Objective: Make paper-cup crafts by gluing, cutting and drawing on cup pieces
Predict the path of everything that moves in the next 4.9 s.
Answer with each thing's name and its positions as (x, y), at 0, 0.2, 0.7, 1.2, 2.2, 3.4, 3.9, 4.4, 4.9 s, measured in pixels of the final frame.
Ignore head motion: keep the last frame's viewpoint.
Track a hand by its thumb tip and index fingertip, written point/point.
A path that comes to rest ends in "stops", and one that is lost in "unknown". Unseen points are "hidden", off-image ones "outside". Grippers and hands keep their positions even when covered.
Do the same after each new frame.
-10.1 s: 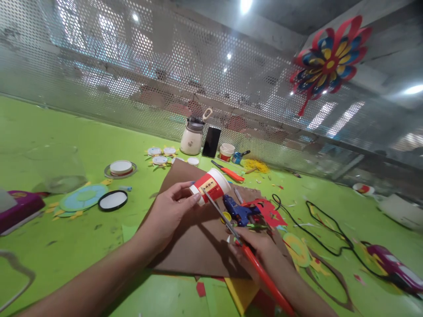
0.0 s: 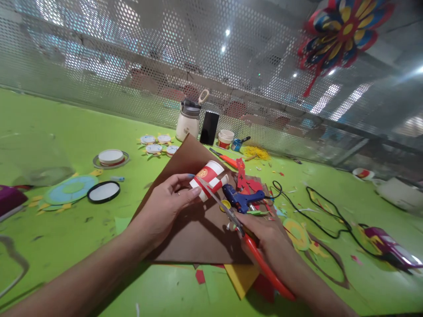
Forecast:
red and white paper cup (base part): (205, 183) (204, 183) (201, 187) (198, 185) (186, 178) hidden (189, 190) stops
red and white paper cup rim section: hidden hidden hidden (218, 200) (207, 193) hidden (223, 131) (222, 133) (222, 137)
large scissors with red and yellow handles: (245, 236) (245, 236) (246, 236) (245, 235) (235, 212) stops
left hand: (205, 188)/(197, 179) (205, 188)/(195, 178) (205, 188)/(195, 177) (205, 188)/(198, 180) (187, 176)/(181, 171) unknown
right hand: (247, 236)/(226, 221) (247, 236)/(227, 220) (246, 237)/(228, 222) (247, 235)/(227, 215) (210, 206)/(217, 210) unknown

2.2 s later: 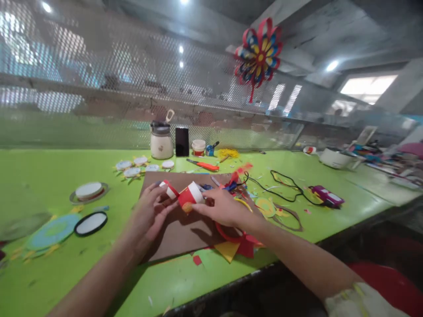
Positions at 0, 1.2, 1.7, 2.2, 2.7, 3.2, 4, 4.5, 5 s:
red and white paper cup (base part): (169, 189) hidden (175, 199) (175, 198) (175, 199) (176, 195) (177, 195) (179, 197) (181, 189)
red and white paper cup rim section: (191, 197) hidden (196, 143) (196, 144) (196, 148) stops
large scissors with red and yellow handles: (228, 210) (228, 210) (228, 210) (228, 210) (228, 210) (228, 210) (218, 206) (226, 191) (227, 188)

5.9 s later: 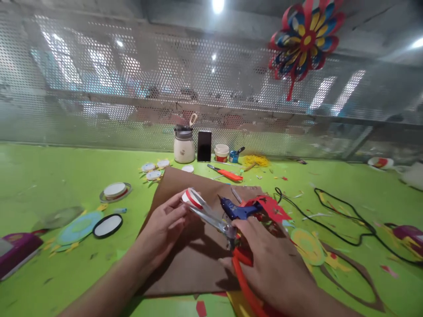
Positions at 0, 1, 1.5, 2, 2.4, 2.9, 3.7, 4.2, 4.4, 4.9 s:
red and white paper cup (base part): (192, 199) (189, 201) (182, 203) (190, 209) (182, 203) (182, 199) (192, 201) stops
large scissors with red and yellow handles: (234, 240) (234, 226) (234, 231) (233, 232) (226, 236) (246, 237) (240, 243) (243, 243) stops
left hand: (193, 204)/(195, 192) (191, 202)/(188, 194) (186, 200)/(182, 195) (191, 206)/(190, 201) (185, 199)/(181, 197) (183, 195)/(183, 191) (189, 200)/(191, 187) (190, 199)/(192, 190) stops
right hand: (227, 259)/(229, 229) (231, 237)/(231, 215) (221, 240)/(222, 230) (229, 234)/(226, 231) (229, 248)/(223, 226) (226, 250)/(223, 230) (247, 252)/(229, 223) (250, 250)/(232, 227) (253, 252)/(233, 227) (255, 250)/(233, 225)

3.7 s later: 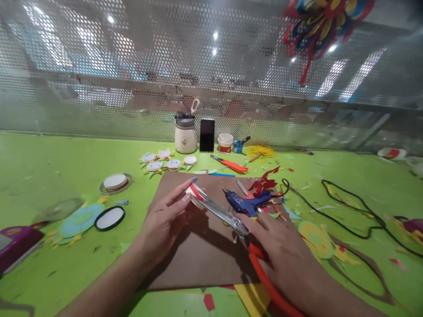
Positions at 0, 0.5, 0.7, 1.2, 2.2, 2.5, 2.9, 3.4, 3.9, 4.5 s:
right hand: (255, 247)/(235, 218) (258, 246)/(238, 221) (261, 247)/(239, 222) (263, 245)/(240, 219) stops

